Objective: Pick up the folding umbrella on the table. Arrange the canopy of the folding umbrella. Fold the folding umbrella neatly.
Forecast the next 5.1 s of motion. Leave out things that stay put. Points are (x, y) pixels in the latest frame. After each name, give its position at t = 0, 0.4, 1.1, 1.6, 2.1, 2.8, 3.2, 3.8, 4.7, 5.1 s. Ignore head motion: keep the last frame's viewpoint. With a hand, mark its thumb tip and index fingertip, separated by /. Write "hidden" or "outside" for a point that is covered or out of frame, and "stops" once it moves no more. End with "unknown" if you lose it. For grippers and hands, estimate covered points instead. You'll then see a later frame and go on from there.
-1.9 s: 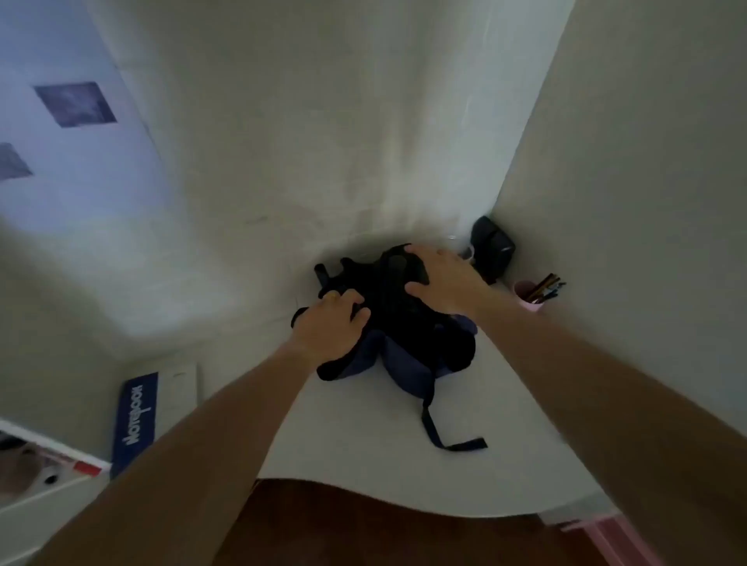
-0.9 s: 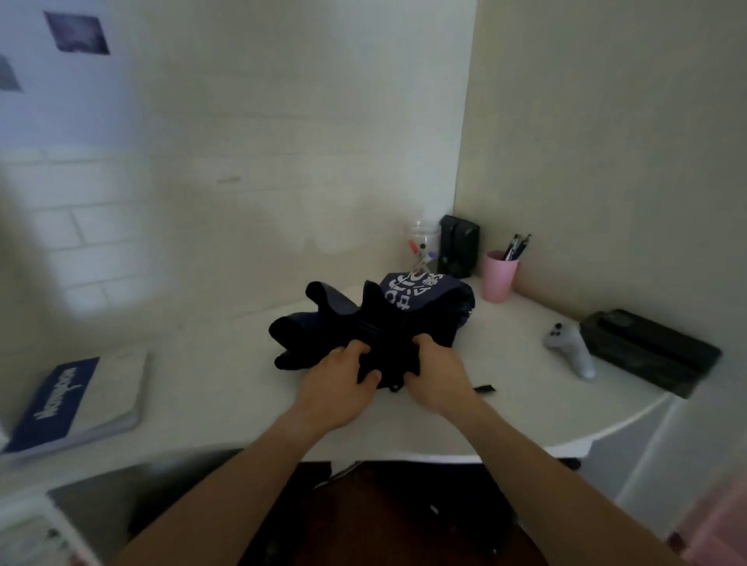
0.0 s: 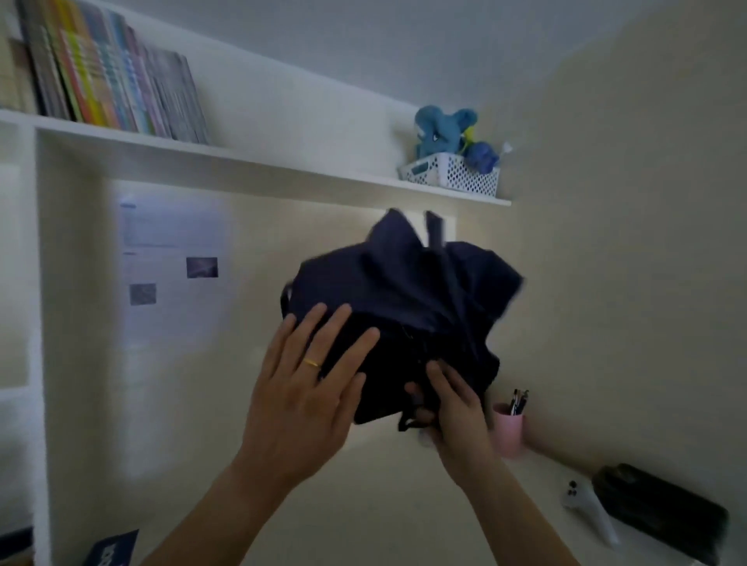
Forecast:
navy blue folding umbrella: (403, 313) (423, 310) (472, 313) (463, 329) (385, 470) (367, 522) (374, 543) (341, 454) (344, 493) (344, 496)
left hand: (358, 372)/(365, 329) (303, 337)/(286, 296) (361, 349)/(370, 349) (335, 347)/(348, 351) (344, 377)/(344, 386) (310, 436)/(308, 446) (301, 448)/(296, 459) (328, 482)/(334, 472) (350, 565)/outside outside
right hand: (435, 364)/(427, 359) (439, 373)/(434, 369) (487, 382)/(478, 387) (487, 395)/(471, 399) (331, 493)/(330, 488) (408, 495)/(391, 437) (384, 528)/(360, 513) (375, 488)/(369, 452) outside (360, 554)/(383, 557)

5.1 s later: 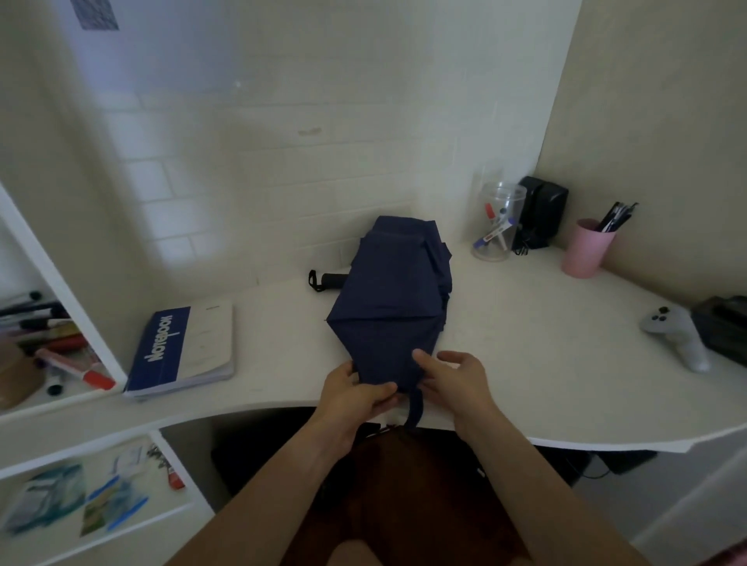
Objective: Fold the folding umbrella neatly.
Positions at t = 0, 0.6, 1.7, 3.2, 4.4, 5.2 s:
navy blue folding umbrella: (393, 299) (399, 306) (391, 312) (393, 316) (391, 321) (392, 331)
left hand: (396, 389)/(381, 365) (368, 296)/(384, 304) (362, 391)/(375, 355) (348, 336)/(358, 333) (342, 339)/(352, 354) (353, 350)/(339, 351)
right hand: (411, 353)/(434, 356) (421, 374)/(424, 351) (406, 371)/(408, 345) (432, 354)/(431, 351) (411, 369)/(421, 362) (414, 391)/(416, 376)

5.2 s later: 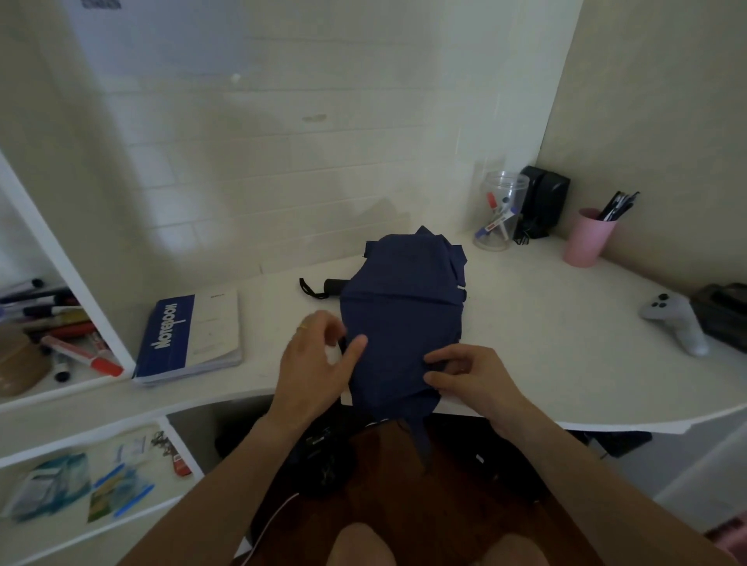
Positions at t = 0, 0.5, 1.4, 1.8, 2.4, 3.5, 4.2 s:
navy blue folding umbrella: (402, 317) (409, 301) (407, 307) (405, 305) (404, 306) (412, 308) (414, 310)
left hand: (363, 336)/(349, 336) (374, 314)/(367, 296) (383, 379)/(399, 352) (401, 374)/(414, 342) (401, 374)/(420, 349) (387, 303)/(369, 302) (378, 306)/(373, 307)
right hand: (423, 376)/(425, 362) (421, 342)/(423, 336) (428, 373)/(417, 336) (444, 309)/(450, 296) (439, 284)/(454, 279) (452, 331)/(452, 329) (451, 336)/(452, 349)

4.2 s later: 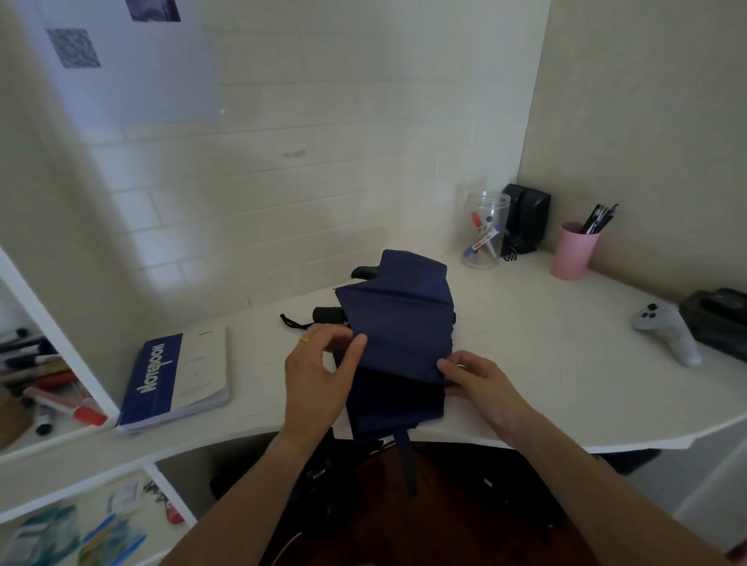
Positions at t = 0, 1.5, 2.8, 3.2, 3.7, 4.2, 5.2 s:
navy blue folding umbrella: (399, 338) (394, 342) (397, 344) (392, 347) (393, 350) (395, 349) (390, 352)
left hand: (361, 337)/(356, 339) (369, 401)/(370, 383) (391, 412)/(388, 367) (390, 411)/(386, 379) (369, 359)/(334, 313) (378, 351)/(373, 339) (357, 376)/(372, 383)
right hand: (439, 362)/(441, 376) (439, 399)/(434, 386) (431, 293)/(443, 300) (423, 331)/(431, 322) (431, 360)/(431, 359) (432, 355)/(427, 361) (423, 365)/(419, 363)

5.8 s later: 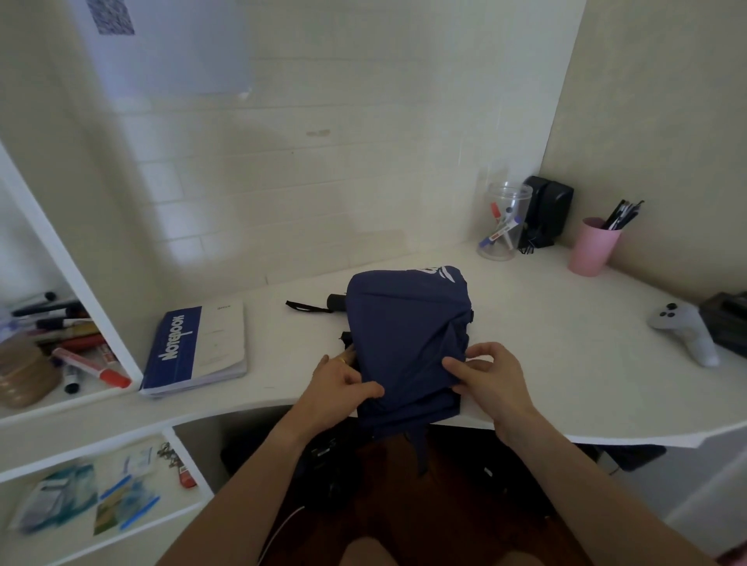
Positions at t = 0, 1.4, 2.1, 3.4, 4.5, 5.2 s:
navy blue folding umbrella: (407, 343) (405, 339) (406, 319) (407, 323) (404, 326) (409, 331)
left hand: (387, 389)/(358, 411) (379, 378)/(397, 355) (393, 379)/(401, 342) (396, 366)/(407, 343) (398, 379)/(417, 354) (377, 331)/(346, 325)
right hand: (445, 358)/(462, 356) (423, 383)/(414, 351) (440, 372)/(441, 365) (436, 374)/(426, 338) (443, 309)/(450, 291) (446, 372)/(442, 365)

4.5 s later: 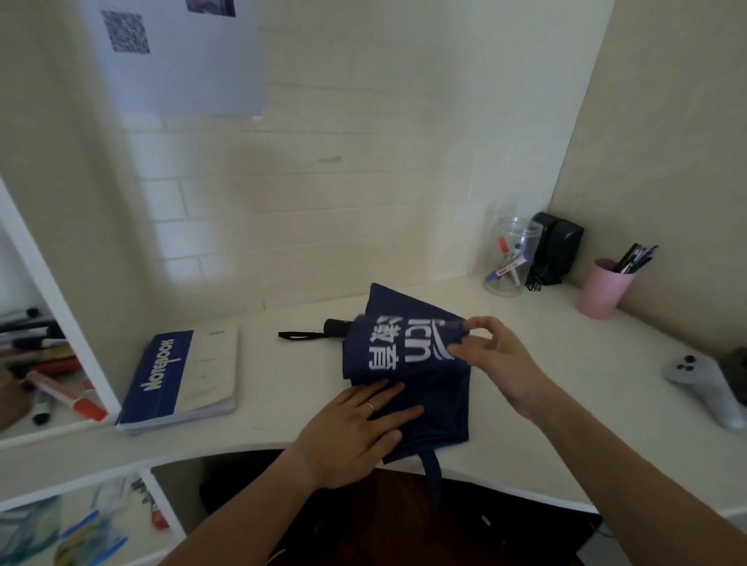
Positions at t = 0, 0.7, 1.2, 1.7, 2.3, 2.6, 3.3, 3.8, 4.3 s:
navy blue folding umbrella: (409, 368) (414, 374) (416, 377) (416, 381) (416, 384) (414, 389) (412, 388) (408, 392) (400, 380)
left hand: (400, 427)/(421, 400) (380, 374)/(346, 364) (385, 384)/(353, 356) (383, 395)/(390, 405) (365, 405)/(373, 379) (364, 421)/(368, 395) (367, 440)/(399, 409) (375, 439)/(401, 412) (371, 439)/(397, 416)
right hand: (451, 352)/(460, 333) (451, 421)/(448, 414) (457, 430)/(461, 426) (464, 382)/(470, 379) (460, 416)/(470, 400) (448, 442)/(445, 420) (418, 446)/(415, 428) (433, 350)/(425, 346) (421, 424)/(417, 414)

